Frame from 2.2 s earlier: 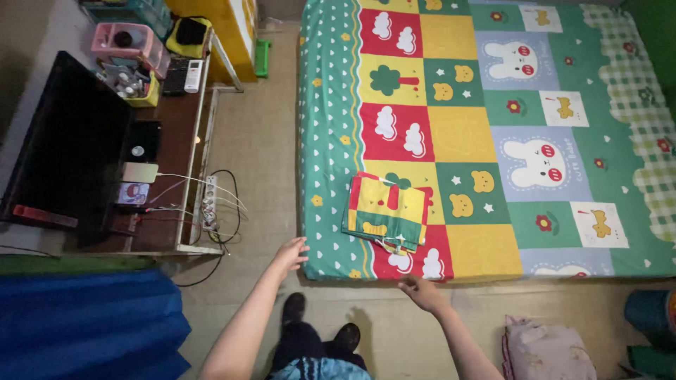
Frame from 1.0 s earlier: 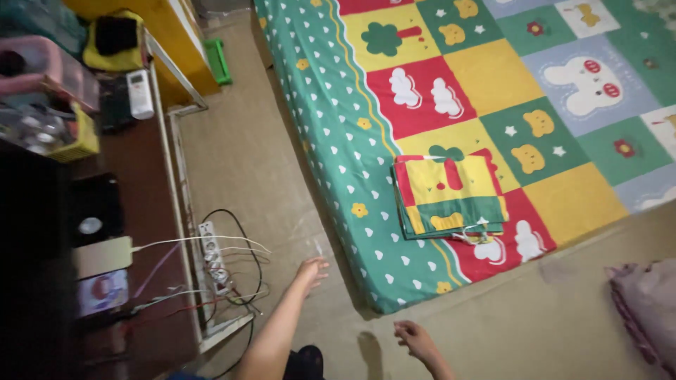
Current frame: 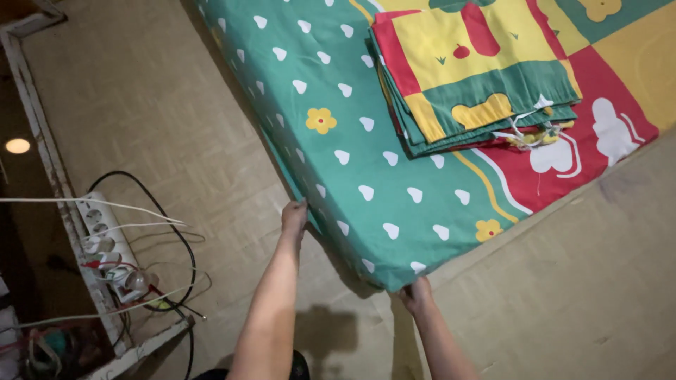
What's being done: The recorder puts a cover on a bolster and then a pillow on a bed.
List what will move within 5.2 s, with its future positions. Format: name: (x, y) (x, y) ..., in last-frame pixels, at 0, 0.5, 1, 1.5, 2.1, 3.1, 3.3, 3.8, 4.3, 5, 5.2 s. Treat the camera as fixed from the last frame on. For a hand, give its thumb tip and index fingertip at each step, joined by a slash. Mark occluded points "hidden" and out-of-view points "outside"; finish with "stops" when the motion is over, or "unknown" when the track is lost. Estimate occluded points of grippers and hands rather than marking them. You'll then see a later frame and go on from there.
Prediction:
green, yellow and red patterned bolster cover: (475, 69) (475, 69) (475, 69) (475, 69) (475, 69) (525, 69) (564, 31) hidden hidden hidden hidden
left hand: (304, 197)/(305, 204) (322, 197)/(318, 203) (290, 130)/(291, 147) (317, 140)/(315, 149) (364, 151)/(325, 130) (323, 187)/(302, 153) (342, 185)/(327, 139) unknown
right hand: (410, 261)/(402, 257) (429, 276)/(428, 271) (470, 226)/(475, 221) (381, 247)/(377, 240) (461, 152)/(487, 123) (512, 148)/(522, 140) (671, 74)/outside unknown

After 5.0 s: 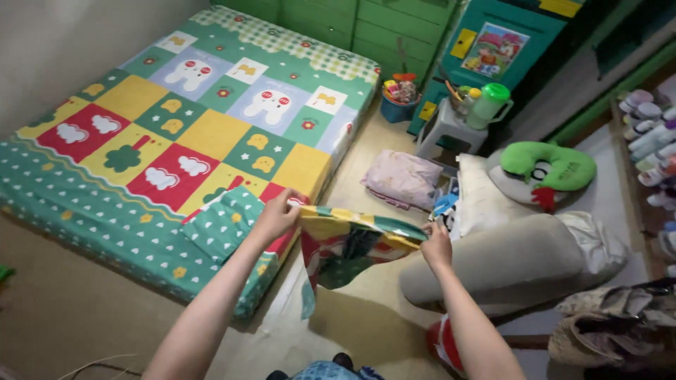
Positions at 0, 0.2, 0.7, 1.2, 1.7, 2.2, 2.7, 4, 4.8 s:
green, yellow and red patterned bolster cover: (354, 241) (367, 249) (386, 229) (392, 196) (442, 183) (438, 185) (404, 186) (300, 164) (268, 134)
grey bolster: (491, 262) (491, 262) (491, 262) (491, 262) (491, 262) (470, 250) (467, 243) (344, 92) (302, 33)
left hand: (299, 207)/(299, 200) (311, 214)/(307, 203) (339, 204)/(344, 200) (351, 166)/(356, 148) (409, 156)/(416, 143) (418, 161)/(424, 152) (382, 166)/(387, 156) (270, 137)/(273, 131) (192, 124)/(183, 118)
right hand: (427, 239)/(425, 227) (433, 247)/(430, 236) (449, 224)/(449, 213) (444, 211)/(440, 203) (494, 181)/(488, 176) (514, 215)/(529, 214) (514, 216)/(515, 218) (344, 63)/(358, 70) (300, 37)/(311, 38)

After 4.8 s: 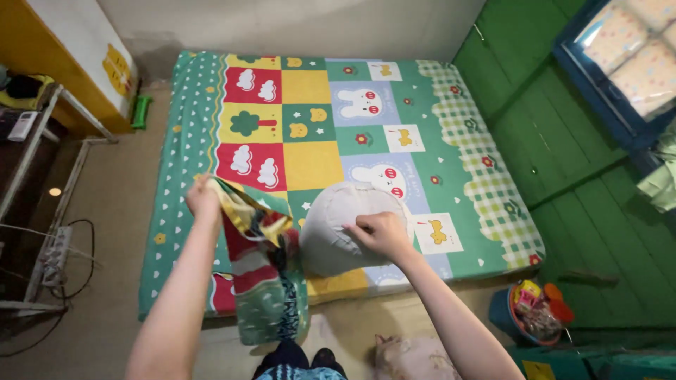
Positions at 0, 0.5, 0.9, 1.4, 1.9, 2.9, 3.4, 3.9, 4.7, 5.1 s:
green, yellow and red patterned bolster cover: (264, 253) (272, 221) (298, 211) (313, 207) (330, 218) (336, 228) (320, 216) (327, 211) (327, 204) (322, 204)
grey bolster: (349, 227) (364, 229) (331, 266) stops
left hand: (207, 187)/(210, 174) (248, 138)/(252, 129) (277, 161)/(281, 154) (324, 176)/(330, 169) (306, 227)/(301, 210) (300, 226)/(309, 215) (326, 214)/(320, 194) (300, 188)/(302, 180) (306, 182)/(297, 166) (313, 196)/(313, 189)
right hand: (348, 226)/(368, 234) (405, 188)/(408, 189) (373, 219)/(373, 217) (326, 202)/(342, 185) (370, 187)/(365, 184) (376, 212)/(371, 208) (334, 203)/(330, 193) (356, 208)/(355, 200) (365, 223)/(372, 214) (327, 205)/(344, 172)

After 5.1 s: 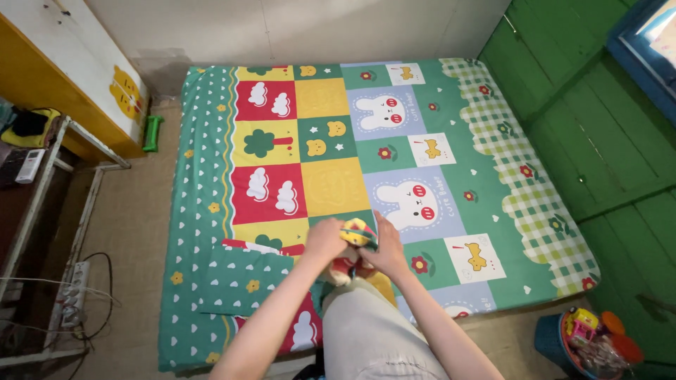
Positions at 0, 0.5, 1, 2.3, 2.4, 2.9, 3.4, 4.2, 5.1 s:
green, yellow and red patterned bolster cover: (354, 248) (358, 264) (335, 258) (358, 264) (352, 267) (350, 264) (345, 259) stops
left hand: (343, 239)/(342, 229) (353, 263)/(342, 243) (298, 234)/(300, 224) (343, 259)/(335, 241) (322, 248)/(322, 233) (335, 246)/(329, 232) (317, 244)/(320, 227) (316, 239)/(319, 220) (322, 231)/(313, 218)
right hand: (360, 249)/(378, 210) (381, 241)/(380, 225) (364, 248)/(362, 237) (384, 244)/(377, 232) (373, 247)/(369, 234) (378, 247)/(372, 237) (352, 259)/(358, 248) (349, 262)/(356, 250) (355, 244)/(352, 236)

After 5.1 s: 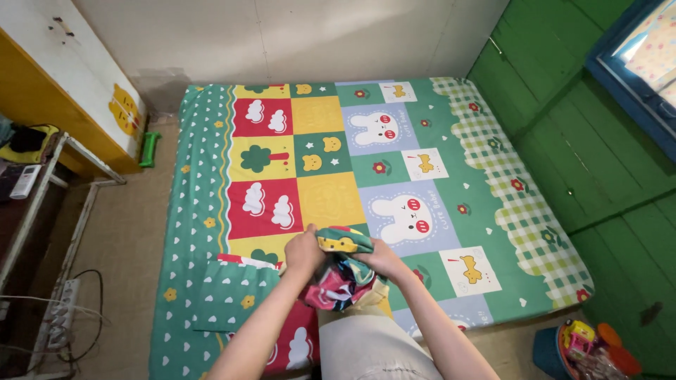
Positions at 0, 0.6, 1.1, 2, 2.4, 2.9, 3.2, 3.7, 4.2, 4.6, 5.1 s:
green, yellow and red patterned bolster cover: (342, 269) (354, 276) (339, 264) (351, 266) (344, 259) (360, 266) (354, 263) (367, 244) (366, 235) (381, 221) (398, 223)
left hand: (322, 243)/(314, 231) (356, 263)/(348, 247) (308, 243)/(308, 225) (330, 257)/(324, 234) (312, 234)/(313, 215) (359, 248)/(360, 237) (333, 251)/(323, 232) (343, 226)/(343, 217) (340, 226)/(336, 212) (342, 221)/(348, 206) (362, 214)/(364, 206)
right hand: (356, 256)/(353, 248) (382, 256)/(386, 243) (356, 259)/(349, 252) (373, 257)/(370, 244) (348, 265)/(350, 241) (390, 251)/(389, 240) (375, 253)/(369, 247) (395, 234)/(397, 225) (389, 233)/(393, 216) (403, 216)/(409, 209) (430, 230)/(437, 211)

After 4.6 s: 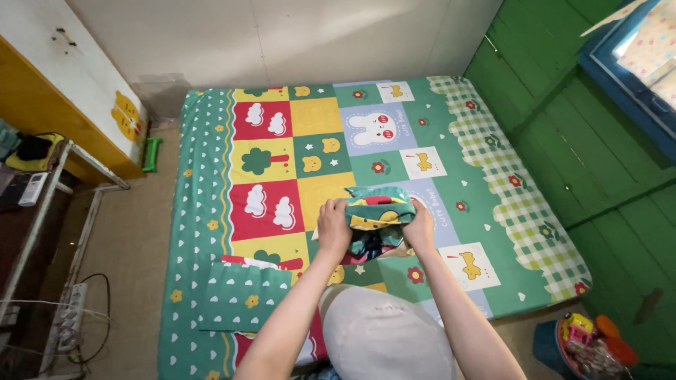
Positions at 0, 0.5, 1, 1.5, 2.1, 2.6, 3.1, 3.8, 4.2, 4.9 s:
green, yellow and red patterned bolster cover: (378, 220) (394, 221) (393, 239) (386, 199) (370, 185) (373, 174) (379, 181) (371, 192) (373, 190) (364, 191)
left hand: (340, 220)/(345, 205) (358, 213)/(361, 205) (375, 287)/(362, 244) (369, 241)/(353, 197) (337, 215)/(345, 190) (333, 204)/(339, 195) (367, 218)/(354, 191) (338, 242)/(341, 233) (351, 248)/(357, 237) (303, 183)/(301, 190)
right hand: (400, 214)/(406, 207) (426, 228)/(432, 209) (427, 239)/(438, 224) (427, 228)/(429, 203) (413, 240)/(413, 202) (417, 234)/(404, 191) (426, 230)/(418, 216) (423, 241)/(423, 234) (413, 240)/(407, 231) (402, 246)/(400, 238)

